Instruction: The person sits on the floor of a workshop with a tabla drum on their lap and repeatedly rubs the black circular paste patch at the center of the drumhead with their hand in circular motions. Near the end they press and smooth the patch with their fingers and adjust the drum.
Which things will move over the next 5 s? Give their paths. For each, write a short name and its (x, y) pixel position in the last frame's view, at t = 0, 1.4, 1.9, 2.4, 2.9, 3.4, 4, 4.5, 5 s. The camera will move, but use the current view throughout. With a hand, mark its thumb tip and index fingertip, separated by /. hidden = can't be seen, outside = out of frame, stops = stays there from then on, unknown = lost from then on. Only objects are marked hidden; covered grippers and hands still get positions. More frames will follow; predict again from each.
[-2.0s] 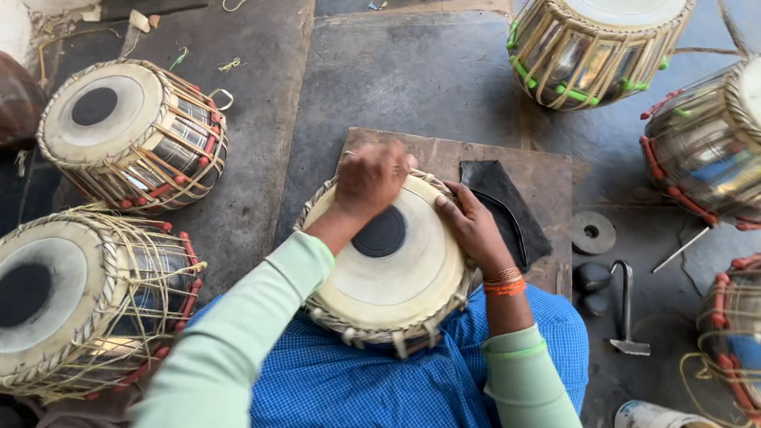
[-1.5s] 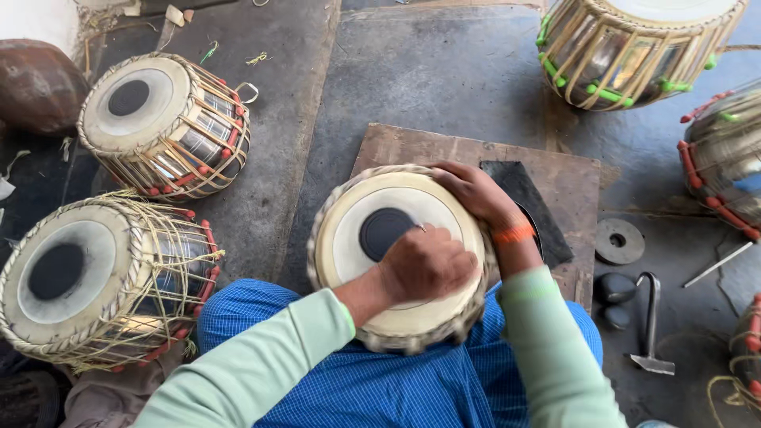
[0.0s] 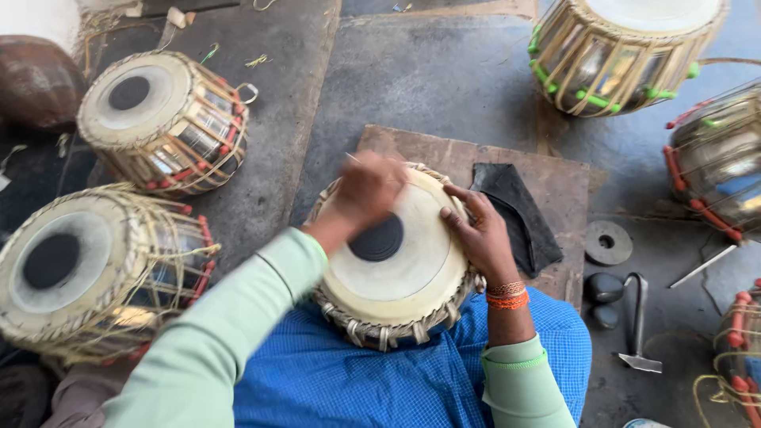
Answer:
left hand: (407, 177)/(402, 177) (412, 175)/(407, 179) (411, 176)/(406, 181) (408, 161)/(404, 166) (404, 177)/(399, 183) (408, 225)/(402, 226) (403, 218)/(398, 216) (382, 197)/(378, 194) (422, 230)/(411, 227)
right hand: (445, 211)/(448, 186) (453, 202)/(454, 188) (463, 199)/(453, 191) (468, 195)/(457, 188) (474, 195)/(462, 188) (469, 197)/(458, 190) (470, 196)/(459, 190) (469, 197)/(459, 192) (472, 198)/(467, 189)

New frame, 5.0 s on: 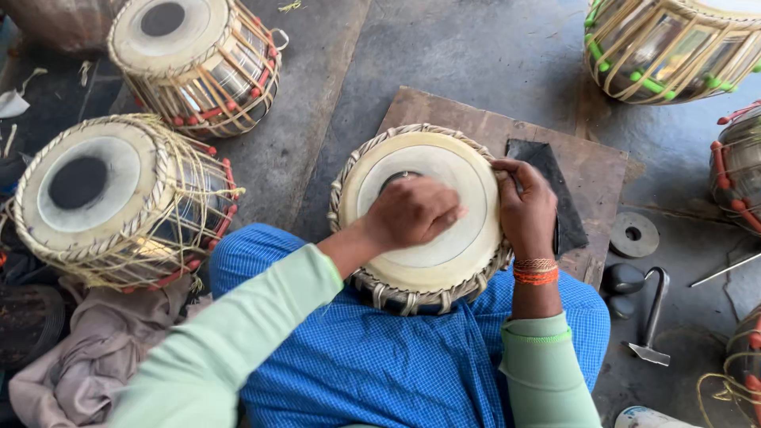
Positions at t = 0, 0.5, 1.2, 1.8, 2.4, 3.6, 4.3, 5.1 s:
left hand: (450, 198)/(438, 195) (439, 153)/(432, 153) (429, 140)/(423, 149) (433, 179)/(424, 181) (419, 168)/(417, 169) (426, 154)/(415, 158) (452, 164)/(440, 171) (461, 177)/(446, 176)
right hand: (504, 174)/(499, 163) (442, 262)/(448, 222) (514, 170)/(512, 155) (550, 193)/(549, 167) (492, 186)/(490, 166) (492, 189)/(491, 171) (482, 202)/(497, 174) (483, 205)/(487, 176)

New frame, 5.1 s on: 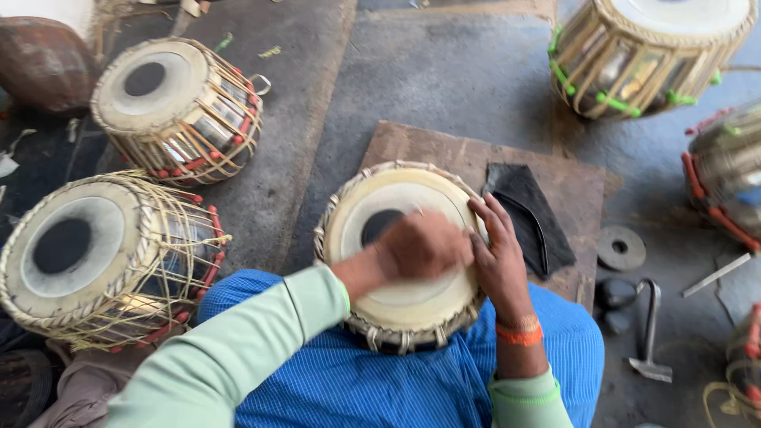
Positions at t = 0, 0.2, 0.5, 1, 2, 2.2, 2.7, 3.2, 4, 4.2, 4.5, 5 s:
left hand: (445, 205)/(430, 205) (442, 199)/(428, 202) (438, 194)/(426, 199) (436, 195)/(430, 197) (437, 197)/(436, 188) (450, 230)/(450, 222) (444, 203)/(441, 197) (425, 210)/(420, 206) (426, 233)/(413, 233) (414, 205)/(408, 199) (403, 191)/(397, 193) (441, 216)/(438, 211)

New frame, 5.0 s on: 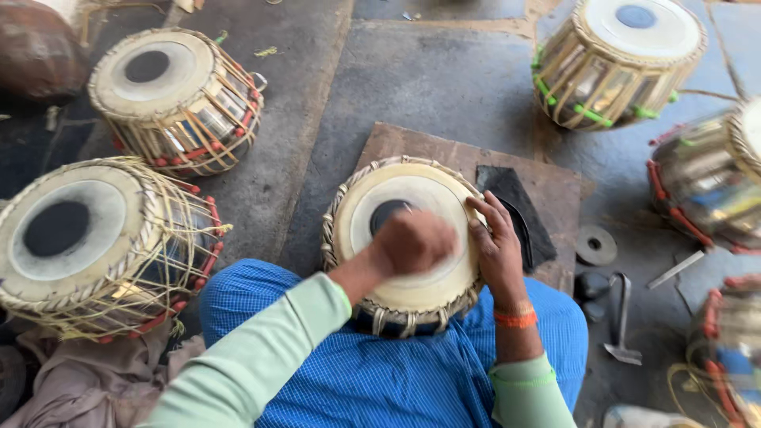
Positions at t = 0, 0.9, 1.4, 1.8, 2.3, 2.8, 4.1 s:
tabla drum with cream head, black centre patch and dark shell: (405, 244) (422, 240) (434, 246) (434, 254) (435, 257) (430, 257) (424, 259)
left hand: (438, 211)/(435, 206) (462, 191)/(450, 152) (409, 182)/(398, 157) (408, 180)/(407, 161) (403, 186)/(399, 169) (401, 193)/(393, 178) (394, 188)/(388, 179)
right hand: (474, 224)/(471, 201) (442, 240)/(452, 206) (433, 193)/(446, 178) (441, 186)/(440, 173) (416, 217)/(417, 217) (447, 200)/(452, 201) (383, 227)/(402, 229)

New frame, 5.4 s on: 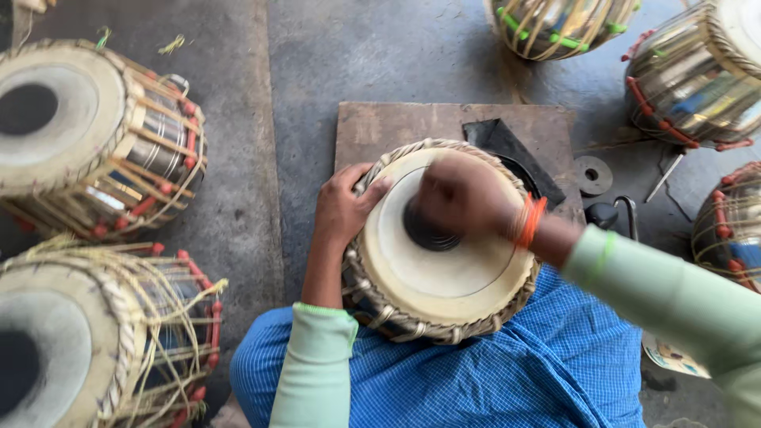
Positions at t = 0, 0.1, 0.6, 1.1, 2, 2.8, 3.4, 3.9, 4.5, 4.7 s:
left hand: (391, 179)/(374, 164) (388, 180)/(374, 170) (399, 187)/(377, 166) (394, 189)/(371, 173) (388, 186)/(370, 170) (383, 180)/(368, 171) (372, 175)/(368, 168) stops
right hand: (433, 200)/(443, 196) (438, 190)/(448, 190) (413, 196)/(426, 195) (406, 262)/(420, 254) (424, 191)/(437, 191) (409, 223)/(415, 217) (423, 187)/(435, 189) (417, 197)/(430, 194) stops

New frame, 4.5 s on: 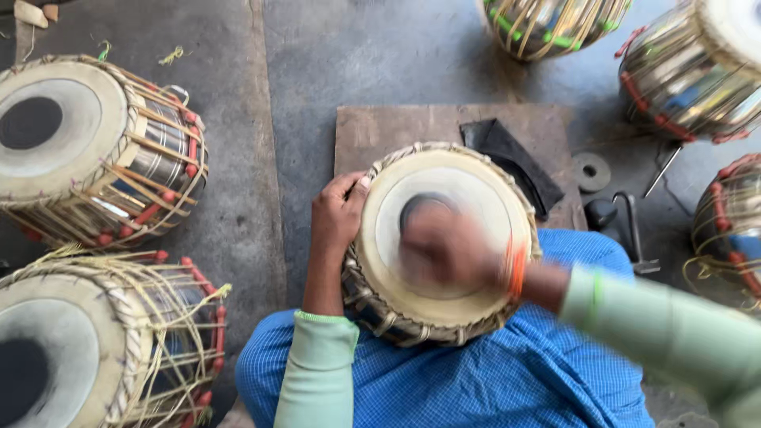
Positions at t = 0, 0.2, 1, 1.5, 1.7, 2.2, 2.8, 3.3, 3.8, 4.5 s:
right hand: (414, 197)/(431, 194) (417, 194)/(429, 192) (414, 206)/(422, 203) (383, 226)/(384, 219) (387, 223)/(386, 208) (370, 222)/(371, 211) (376, 255)/(386, 246) (389, 203)/(394, 195) (386, 231)/(385, 223) (377, 247)/(387, 238)

